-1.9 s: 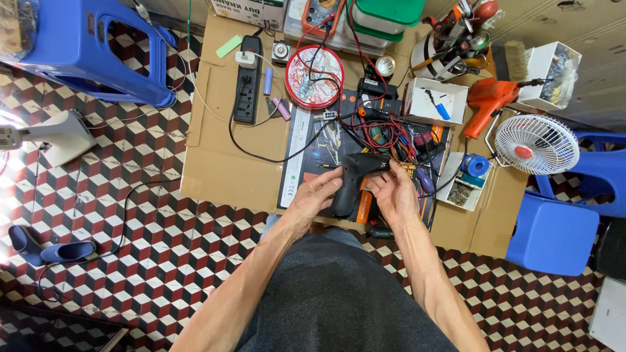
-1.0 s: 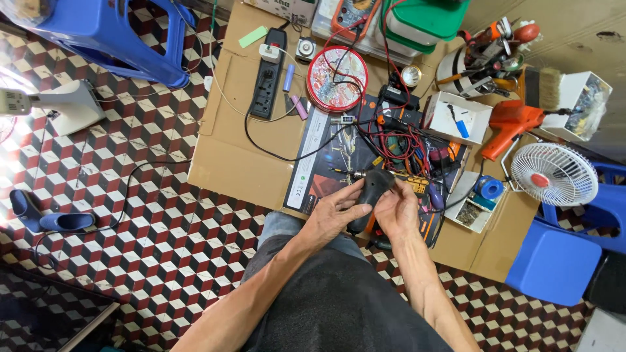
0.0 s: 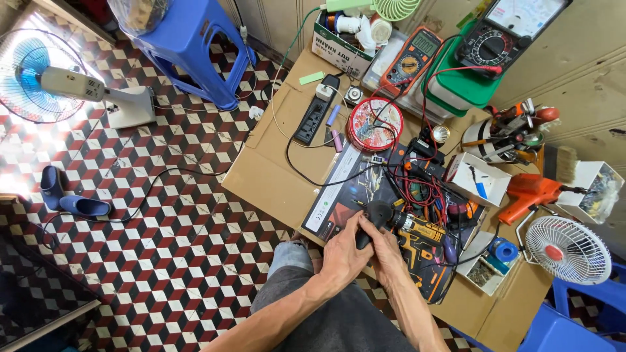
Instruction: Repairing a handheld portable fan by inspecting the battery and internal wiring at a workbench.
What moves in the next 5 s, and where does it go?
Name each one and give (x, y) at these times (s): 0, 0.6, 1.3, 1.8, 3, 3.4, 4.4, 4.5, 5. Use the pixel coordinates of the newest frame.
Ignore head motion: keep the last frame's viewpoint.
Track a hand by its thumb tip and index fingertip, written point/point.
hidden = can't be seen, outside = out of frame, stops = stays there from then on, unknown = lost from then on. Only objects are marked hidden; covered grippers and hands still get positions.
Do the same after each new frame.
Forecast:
black cordless screwdriver with orange trigger: (375, 218) (397, 229) (390, 221) (365, 197) (364, 201) (353, 181) stops
yellow and black cordless drill: (421, 233) (421, 233) (421, 233) (421, 233) (421, 233) (421, 233) (419, 231) (421, 228) (470, 294)
black power strip with white charger: (317, 110) (317, 110) (317, 110) (316, 114) (307, 101) stops
left hand: (371, 242)/(360, 210) (371, 263)/(374, 247) (316, 209)/(309, 195) (315, 138)/(303, 118) (299, 137)/(294, 114) (312, 149)/(309, 140) (323, 217)/(324, 218) (326, 217)/(326, 221) (347, 224)/(350, 228)
right hand: (364, 220)/(359, 222) (394, 233)/(381, 232) (383, 227)/(371, 232) (359, 203)/(352, 207) (353, 207)/(351, 208) (343, 199)/(369, 182) (402, 247)/(418, 244) (405, 246)/(416, 242) (440, 296)/(437, 278)

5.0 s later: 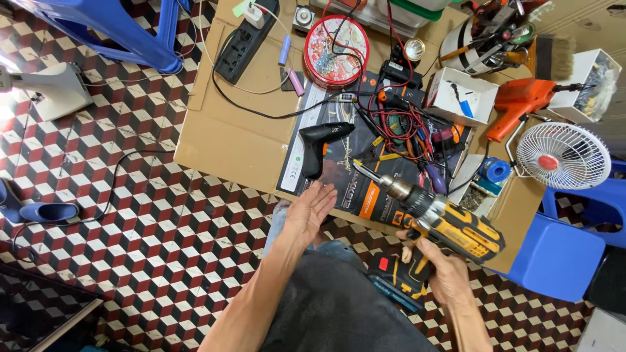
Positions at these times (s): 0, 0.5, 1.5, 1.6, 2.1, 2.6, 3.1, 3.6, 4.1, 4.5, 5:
yellow and black cordless drill: (452, 233) (379, 246) (360, 239) (360, 238) (365, 232) (379, 239) (374, 238) (380, 240) (382, 235) (388, 236) (399, 239)
left hand: (317, 183)/(322, 185) (292, 192)/(300, 192) (310, 180)/(317, 180) (310, 179)/(317, 179) (312, 178)/(318, 178) (316, 174)/(321, 173) (326, 179)/(330, 173) (327, 179)/(328, 170) (315, 182)/(318, 174) (312, 156)/(298, 145) (318, 161)/(314, 151)
right hand: (421, 240)/(416, 222) (359, 260)/(361, 250) (356, 260)/(362, 230) (356, 258)/(361, 232) (357, 252)/(364, 241) (368, 255)/(373, 249) (363, 254)/(371, 248) (359, 251)/(363, 237) (361, 242)/(365, 230) (365, 241)/(367, 231) (372, 243)/(375, 235)

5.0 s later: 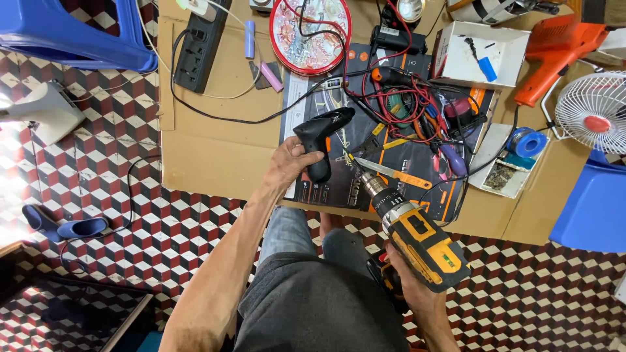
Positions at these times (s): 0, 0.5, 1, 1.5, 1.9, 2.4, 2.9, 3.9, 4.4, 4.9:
black cordless screwdriver with orange trigger: (316, 136) (315, 133) (314, 131) (315, 130) (318, 127) (320, 124) (322, 123) (281, 126) (281, 149) (284, 157)
yellow and black cordless drill: (421, 247) (411, 244) (416, 244) (418, 252) (427, 256) (433, 255) (438, 254) (429, 251) (432, 246) (426, 244)
left hand: (322, 156)/(316, 143) (316, 154)/(315, 145) (312, 149)/(315, 144) (315, 143)/(317, 145) (322, 137)/(323, 141) (311, 122)/(319, 127) (307, 119)/(316, 123) (300, 138)/(299, 126) (299, 158)/(301, 144) (300, 170)/(303, 159)
right hand: (391, 252)/(393, 242) (380, 251)/(384, 241) (384, 248)/(386, 239) (384, 258)/(386, 245) (392, 259)/(397, 249) (399, 259)/(403, 247) (402, 255)/(406, 245) (393, 254)/(397, 241) stops

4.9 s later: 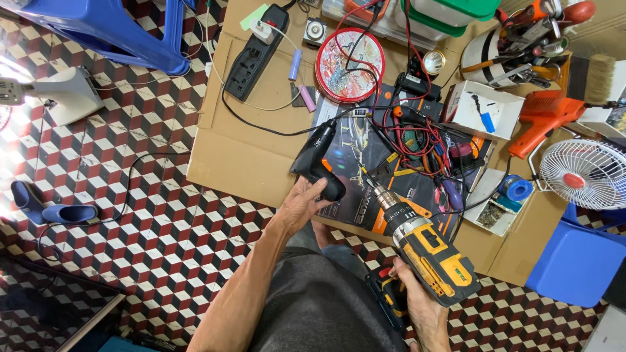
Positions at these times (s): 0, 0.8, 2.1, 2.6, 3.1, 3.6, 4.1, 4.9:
black cordless screwdriver with orange trigger: (314, 164) (314, 163) (315, 159) (315, 158) (315, 157) (320, 152) (319, 141) (318, 139)
yellow and black cordless drill: (433, 260) (431, 259) (410, 253) (406, 248) (397, 234) (393, 198) (390, 192) (384, 192)
left hand: (322, 180)/(324, 172) (323, 179)/(324, 166) (326, 172)/(325, 166) (329, 171)/(327, 165) (329, 170)/(328, 163) (330, 159)/(331, 159) (333, 151)/(325, 147) (332, 149)/(326, 150)
right hand: (398, 264)/(404, 253) (397, 263)/(403, 254) (386, 264)/(388, 255) (384, 262)/(385, 254) (384, 254)/(390, 244) (391, 224)/(395, 204) (387, 213)/(385, 192) (381, 212)/(385, 199)

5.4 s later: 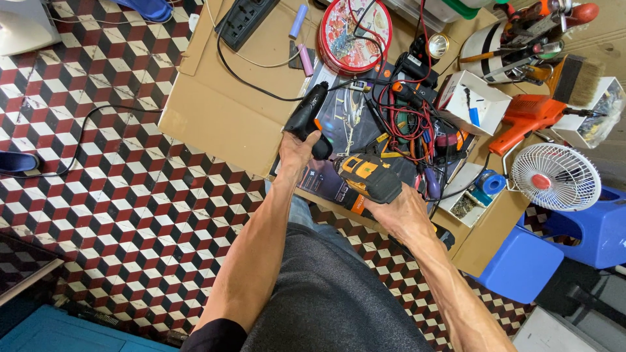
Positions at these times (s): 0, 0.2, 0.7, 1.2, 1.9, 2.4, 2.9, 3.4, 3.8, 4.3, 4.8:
black cordless screwdriver with orange trigger: (306, 119) (306, 120) (319, 122) (293, 129) (323, 153) (358, 146) (369, 149) (364, 170) (352, 184) (346, 188) (343, 189)
yellow and black cordless drill: (372, 180) (370, 183) (362, 202) (425, 188) (413, 152) stops
left hand: (319, 133)/(311, 130) (319, 133)/(309, 125) (327, 139)/(311, 130) (299, 140)/(292, 140) (326, 185)/(322, 154) (348, 194)/(345, 146) (309, 149)/(314, 120) (341, 117)/(348, 126) (331, 133)/(337, 143) (326, 139)/(335, 148) (324, 143)/(338, 144)
right hand: (365, 200)/(380, 201) (365, 200)/(377, 193) (367, 216)/(360, 176) (406, 209)/(405, 198) (409, 180)/(407, 166) (390, 162)/(357, 142) (358, 162)/(345, 142) (355, 177)/(332, 167) (340, 191)/(322, 177) (331, 193)/(321, 170) (332, 194)/(321, 181)

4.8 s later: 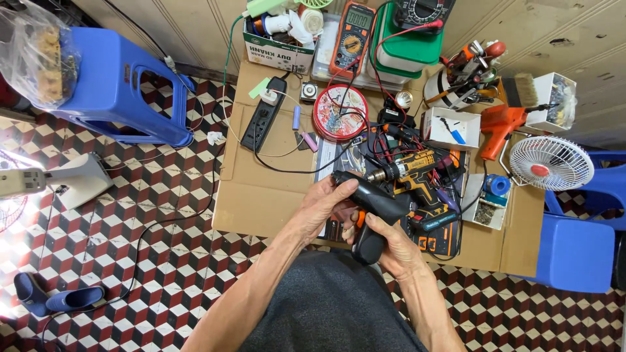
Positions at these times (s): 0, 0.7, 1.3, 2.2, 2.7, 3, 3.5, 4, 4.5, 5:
black cordless screwdriver with orange trigger: (376, 210) (386, 212) (383, 217) (330, 187) (325, 193) (321, 199) (325, 200) (331, 191) stops
left hand: (352, 182)/(360, 181) (361, 184)/(370, 182) (356, 188)/(366, 192) (285, 214)/(290, 212) (292, 186)/(307, 198) (281, 145)/(290, 144) (258, 47)/(262, 51) (267, 106)/(277, 122) (261, 141)/(265, 144) (291, 137)/(294, 124)
right hand: (369, 217)/(357, 212) (381, 216)/(366, 224) (375, 223)/(366, 214) (336, 205)/(342, 187) (319, 211)/(336, 184) (317, 212)/(337, 191) (321, 216)/(342, 202) (301, 147)/(303, 144) (288, 134)/(295, 137) (292, 148)/(296, 134)

